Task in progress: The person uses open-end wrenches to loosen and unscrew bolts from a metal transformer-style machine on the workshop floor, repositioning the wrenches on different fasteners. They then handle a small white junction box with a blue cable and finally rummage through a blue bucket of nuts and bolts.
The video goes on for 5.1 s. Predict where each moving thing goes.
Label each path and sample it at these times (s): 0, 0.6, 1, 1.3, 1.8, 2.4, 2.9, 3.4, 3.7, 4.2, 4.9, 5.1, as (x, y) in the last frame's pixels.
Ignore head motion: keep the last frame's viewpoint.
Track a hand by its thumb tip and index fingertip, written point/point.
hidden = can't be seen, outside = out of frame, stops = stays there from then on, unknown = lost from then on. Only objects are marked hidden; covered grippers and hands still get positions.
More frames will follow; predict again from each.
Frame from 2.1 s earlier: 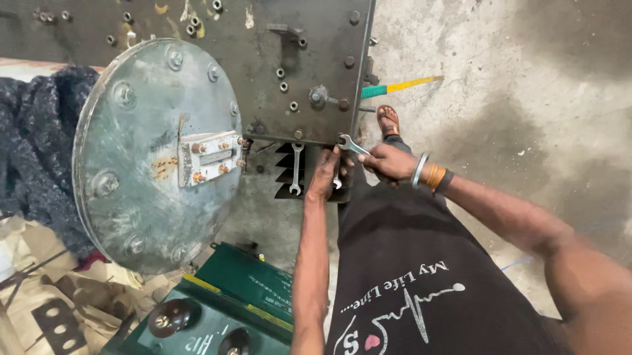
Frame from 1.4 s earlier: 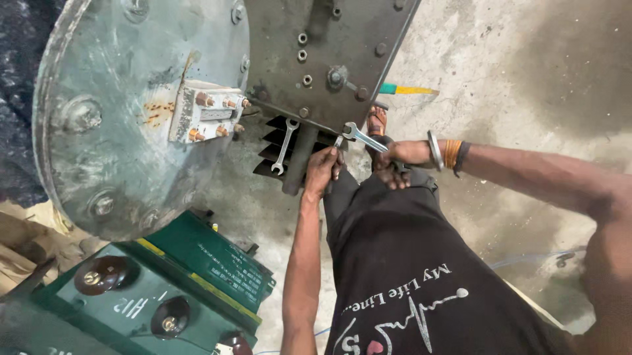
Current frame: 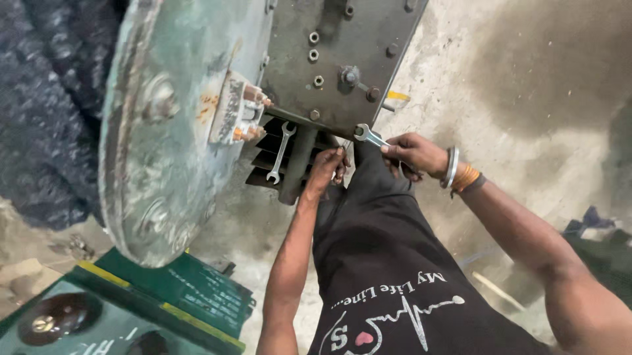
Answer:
shiny bluish open-end wrench: (383, 145) (369, 155) (366, 164) (360, 164) (335, 158) (369, 149) (367, 136) (371, 131) (373, 125) (374, 124) (376, 122) (364, 126)
silver open-end wrench: (342, 158) (340, 155) (337, 161) (331, 161) (327, 162) (322, 164) (332, 166) (337, 162) (336, 156) (339, 144) (333, 145) hidden
left hand: (341, 150)/(346, 166) (337, 155)/(340, 169) (334, 164)/(335, 182) (331, 157)/(343, 165) (326, 150)/(335, 160) (327, 157)/(326, 172) (333, 164)/(331, 171) (335, 160)/(339, 176) (335, 158)/(336, 168) (335, 152)/(336, 165) (326, 153)/(326, 166) (402, 152)/(398, 159)
right hand: (382, 151)/(388, 168) (362, 162)/(373, 178) (370, 191)/(375, 194) (363, 188)/(369, 190) (317, 180)/(319, 181) (379, 152)/(383, 162) (374, 134)/(385, 133) (377, 134)/(383, 116) (378, 130)/(390, 116) unknown

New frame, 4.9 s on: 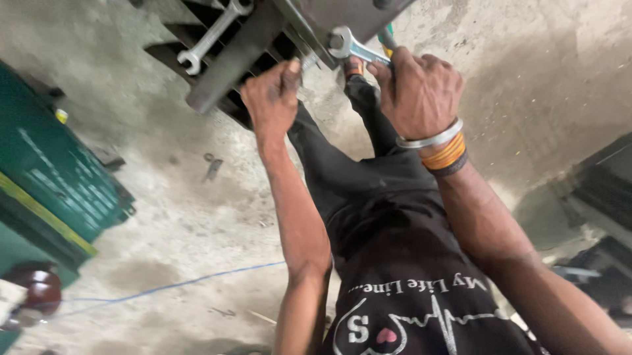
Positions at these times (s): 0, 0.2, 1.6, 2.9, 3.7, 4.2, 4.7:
shiny bluish open-end wrench: (373, 57) (357, 53) (310, 11) (388, 14) outside outside outside
silver open-end wrench: (305, 63) hidden (373, 234) (300, 118) (339, 74) (338, 71) (341, 68)
left hand: (291, 66)/(284, 87) (383, 113)/(373, 120) (383, 236)/(388, 232) (302, 115)/(310, 95) (326, 26)/(322, 8) (329, 23)/(324, 10) (327, 25)/outside
right hand: (375, 66)/(401, 76) (368, 65)/(384, 53) (308, 28)/(333, 13) (398, 19)/(401, 34) outside/(405, 16) outside outside

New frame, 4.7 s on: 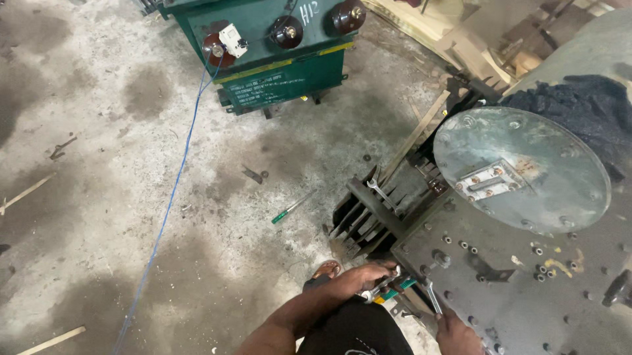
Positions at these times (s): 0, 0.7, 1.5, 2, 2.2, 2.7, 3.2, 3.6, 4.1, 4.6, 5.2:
shiny bluish open-end wrench: (436, 304) (444, 320) (437, 329) (422, 327) (425, 320) (432, 329) (440, 338) outside (439, 327) outside (504, 325)
silver open-end wrench: (381, 285) (387, 277) (384, 287) (394, 303) (396, 307) (399, 307) (418, 308) (427, 310) (434, 310) (462, 354) (497, 301)
left hand: (406, 275)/(413, 263) (408, 269)/(411, 269) (401, 276)/(404, 277) (400, 294)/(412, 290) (399, 300)/(410, 290) (399, 302)/(410, 289) (411, 291)/(412, 278) (414, 288)/(413, 274) (416, 291)/(416, 271) (408, 292)/(411, 276) (405, 277)/(408, 277)
right hand: (437, 315)/(443, 300) (448, 335)/(455, 328) (435, 345)/(438, 344) (409, 335)/(401, 329) (408, 311)/(401, 307) (399, 298)/(405, 302) (424, 321)/(426, 319) outside (416, 316)/(411, 316) outside (492, 329)/(501, 323)

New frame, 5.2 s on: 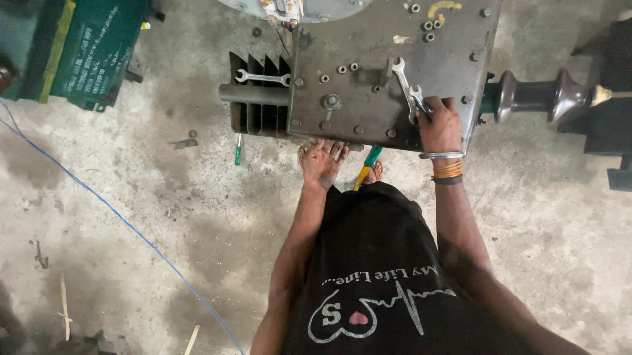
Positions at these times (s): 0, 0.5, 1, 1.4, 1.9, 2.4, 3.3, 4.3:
shiny bluish open-end wrench: (423, 106) (421, 91) (431, 108) stops
silver open-end wrench: (406, 89) (405, 89) (414, 101) stops
small steel hex nut: (324, 79) (324, 79) (331, 83) (347, 136) hidden hidden hidden hidden
left hand: (321, 138)/(325, 134) (301, 159)/(306, 150) (289, 130)/(295, 127) (299, 144)/(304, 138) (338, 138)/(328, 138) (327, 136)/(322, 136) stops
right hand: (421, 115)/(426, 104) (406, 112)/(409, 101) (340, 93)/(341, 83) (353, 149)/(358, 140) (348, 145)/(347, 141) (338, 144)/(340, 137) (332, 144)/(339, 134) (331, 142)/(334, 137)

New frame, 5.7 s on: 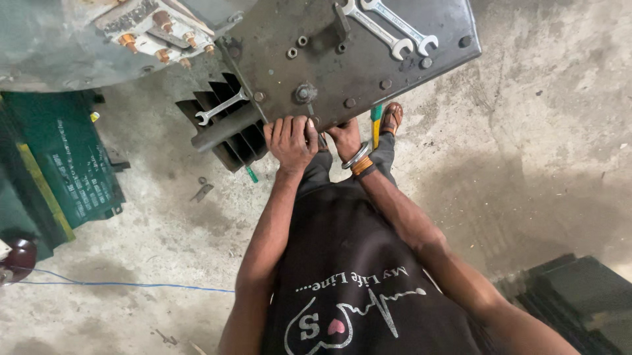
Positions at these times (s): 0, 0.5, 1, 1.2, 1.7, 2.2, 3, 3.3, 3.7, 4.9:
left hand: (309, 118)/(303, 121) (311, 117)/(305, 120) (311, 117)/(306, 121) (311, 118)/(307, 122) (313, 115)/(308, 119) (312, 112)/(307, 116) (312, 108)/(307, 113) (310, 105)/(304, 112) (309, 105)/(303, 106) (298, 129)/(309, 115)
right hand: (318, 122)/(317, 112) (320, 121)/(319, 110) (323, 116)/(321, 108) (326, 115)/(323, 109) (323, 118)/(319, 108) (323, 115)/(320, 105) (325, 99)/(317, 98) (323, 90)/(310, 96) (319, 94)/(309, 99) (317, 95)/(313, 92)

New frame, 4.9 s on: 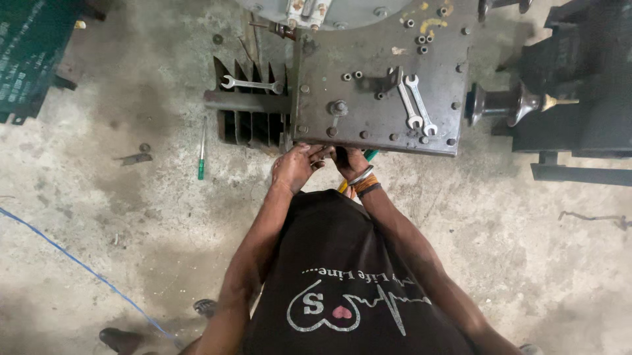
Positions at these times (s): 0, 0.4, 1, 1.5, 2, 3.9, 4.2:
left hand: (308, 144)/(321, 139) (305, 144)/(313, 143) (310, 146)/(315, 141) (313, 154)/(320, 142) (318, 141)/(328, 135) (198, 183)/(205, 189) (171, 246)/(176, 246)
right hand: (337, 129)/(333, 125) (337, 121)/(327, 121) (334, 120)/(327, 123) (330, 122)/(322, 126) (333, 124)/(320, 135) (347, 126)/(340, 123) (347, 123)/(340, 118)

